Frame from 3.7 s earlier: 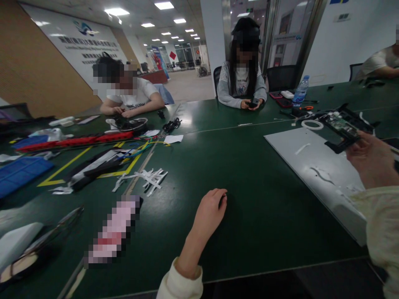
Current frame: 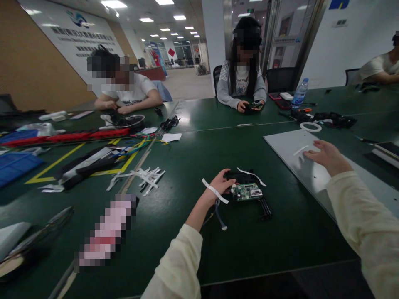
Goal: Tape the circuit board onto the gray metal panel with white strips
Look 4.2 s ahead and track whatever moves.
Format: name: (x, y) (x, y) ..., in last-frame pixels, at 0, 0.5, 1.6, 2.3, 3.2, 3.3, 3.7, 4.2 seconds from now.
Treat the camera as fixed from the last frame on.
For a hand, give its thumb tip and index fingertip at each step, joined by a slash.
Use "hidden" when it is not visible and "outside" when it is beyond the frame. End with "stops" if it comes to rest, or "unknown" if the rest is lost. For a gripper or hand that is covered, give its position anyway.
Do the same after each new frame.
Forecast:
green circuit board in black bracket with cables: (247, 192) (247, 192) (253, 191) (248, 192) (245, 190) (244, 189) (237, 182) (225, 184)
gray metal panel: (321, 174) (321, 174) (321, 174) (321, 174) (328, 176) (329, 176) (308, 179) (272, 187)
white tape strip: (215, 191) (215, 191) (209, 184) (210, 186) (211, 190) (210, 188) (197, 187) (182, 186)
white tape strip: (300, 149) (298, 152) (216, 194) (206, 203) (207, 203) (207, 202) (194, 205) (178, 206)
white tape strip: (252, 174) (252, 175) (252, 175) (252, 175) (252, 171) (252, 170) (245, 161) (236, 161)
left hand: (236, 180)/(231, 170) (236, 181)/(232, 171) (233, 182)/(234, 173) (238, 181)/(233, 170) (236, 178)/(232, 171) (235, 177)/(232, 170) (225, 172)/(223, 163) (215, 172)/(215, 162)
right hand: (314, 141)/(314, 143) (306, 144)/(306, 143) (210, 194)/(206, 183) (206, 208)/(200, 200) (300, 172)/(308, 165) (299, 173)/(307, 166) (285, 184)/(288, 172) (258, 202)/(254, 183)

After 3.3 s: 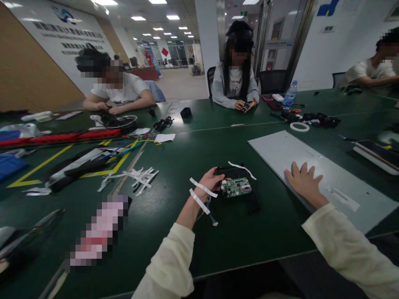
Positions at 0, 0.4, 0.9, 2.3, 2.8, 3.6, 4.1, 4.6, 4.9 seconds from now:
green circuit board in black bracket with cables: (236, 187) (229, 180) (217, 182) (228, 184) (227, 186) (237, 182) stops
gray metal panel: (313, 173) (293, 176) (260, 184) (240, 190) stops
white tape strip: (203, 188) (190, 187) (174, 186) (186, 208) (195, 206) (210, 200) (173, 214) (158, 274) (159, 297)
white tape strip: (199, 201) (187, 204) (170, 204) (175, 215) (184, 211) (200, 205) (158, 225) (137, 295) outside
white tape strip: (243, 169) (236, 160) (227, 160) (236, 169) (236, 172) (243, 170) stops
left hand: (227, 176)/(224, 169) (217, 171)/(216, 163) (207, 171)/(207, 162) (210, 196)/(202, 175) (219, 201)/(218, 170) (233, 193)/(229, 167) (201, 192)/(201, 177) (187, 237)/(186, 211) (183, 242)/(184, 223)
right hand: (288, 171)/(295, 164) (274, 182)/(277, 170) (249, 199)/(245, 181) (272, 184)/(266, 172) (270, 186)/(265, 172) (270, 183)/(266, 173) (250, 171)/(247, 169) (249, 179)/(246, 167) (249, 179)/(246, 167)

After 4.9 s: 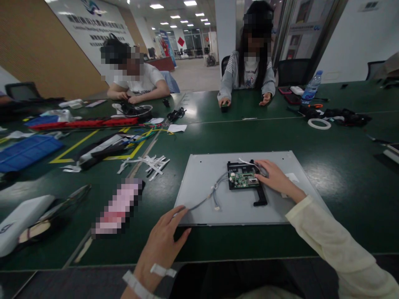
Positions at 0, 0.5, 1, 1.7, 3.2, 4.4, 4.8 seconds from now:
white tape strip: (163, 271) (161, 264) (164, 253) (235, 185) stops
white tape strip: (138, 287) (140, 280) (142, 267) (227, 189) (228, 192) (228, 190) (226, 188)
left hand: (188, 227)/(189, 210) (189, 226)/(193, 205) (193, 218)/(193, 197) (241, 166)/(245, 158) (242, 169)/(244, 160) stops
right hand: (257, 175)/(254, 162) (257, 174)/(255, 160) (252, 173)/(250, 161) (252, 170)/(251, 159) (263, 167)/(259, 167) (258, 184)/(254, 168) (259, 185)/(255, 170)

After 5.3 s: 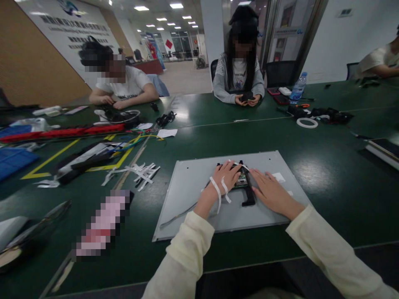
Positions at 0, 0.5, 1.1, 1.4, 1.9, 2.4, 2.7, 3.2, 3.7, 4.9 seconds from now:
green circuit board in black bracket with cables: (241, 180) (242, 179) (242, 180) (242, 180) (234, 183) stops
white tape strip: (226, 189) (227, 188) (227, 188) (228, 188) (230, 202) (244, 198) (247, 195) (249, 198) (249, 197) (244, 208)
white tape strip: (218, 193) (219, 191) (220, 191) (220, 191) (222, 207) (206, 224) (217, 228) (226, 230) (228, 229) (205, 235)
left hand: (239, 173)/(241, 165) (239, 173)/(241, 166) (238, 173)/(238, 165) (238, 173)/(236, 164) (239, 163)/(235, 151) (228, 171)/(234, 173) (245, 190)/(242, 198) (242, 195)/(242, 200) (240, 196)/(236, 200) (211, 191)/(209, 184)
right hand: (254, 189)/(249, 173) (255, 188)/(250, 173) (255, 189)/(251, 176) (256, 189)/(251, 176) (248, 194)/(242, 196) (260, 194)/(260, 200) (258, 186)/(260, 193) (258, 191)/(262, 196) (262, 193)/(266, 192) (227, 243)/(221, 247)

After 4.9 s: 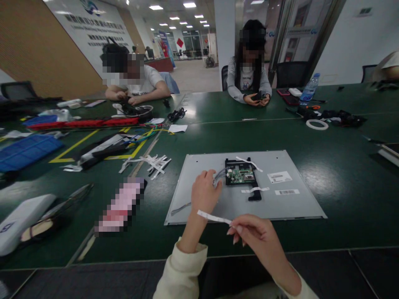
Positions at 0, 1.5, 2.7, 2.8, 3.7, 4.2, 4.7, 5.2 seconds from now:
white tape strip: (214, 218) (212, 190) (225, 184) (221, 202) (210, 210) (231, 187) hidden hidden
left hand: (219, 182)/(217, 175) (222, 176)/(221, 176) (233, 175)/(231, 175) (235, 175)/(233, 176) (236, 177)/(234, 177) (229, 185)/(232, 177) (229, 208)/(235, 201) (222, 210)/(227, 203)
right hand: (235, 227)/(229, 230) (217, 216)/(215, 210) (244, 199)/(235, 199) (244, 204)/(237, 202) (226, 216)/(225, 218) (241, 197)/(239, 198) (231, 206)/(230, 206) (225, 212)/(219, 208)

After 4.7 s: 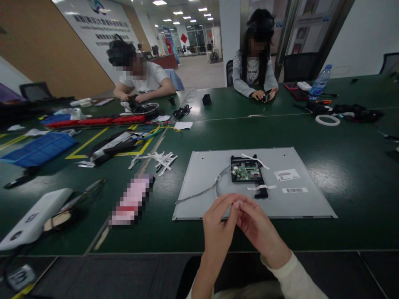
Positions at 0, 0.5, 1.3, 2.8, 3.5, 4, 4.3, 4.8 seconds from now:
white tape roll: (327, 120) (327, 120) (327, 120) (321, 122) (276, 171) (271, 215) stops
left hand: (236, 204)/(241, 197) (229, 206)/(233, 199) (159, 153)/(160, 155) (226, 177)/(227, 166) (241, 178)/(244, 167) (260, 196)/(255, 207) (263, 206)/(257, 212) (265, 211)/(261, 209)
right hand: (238, 202)/(237, 202) (232, 208)/(226, 204) (275, 217)/(265, 216) (320, 129)/(323, 128) (289, 179)/(285, 181) (287, 212)/(273, 215) (290, 216)/(275, 208) (284, 219)/(274, 210)

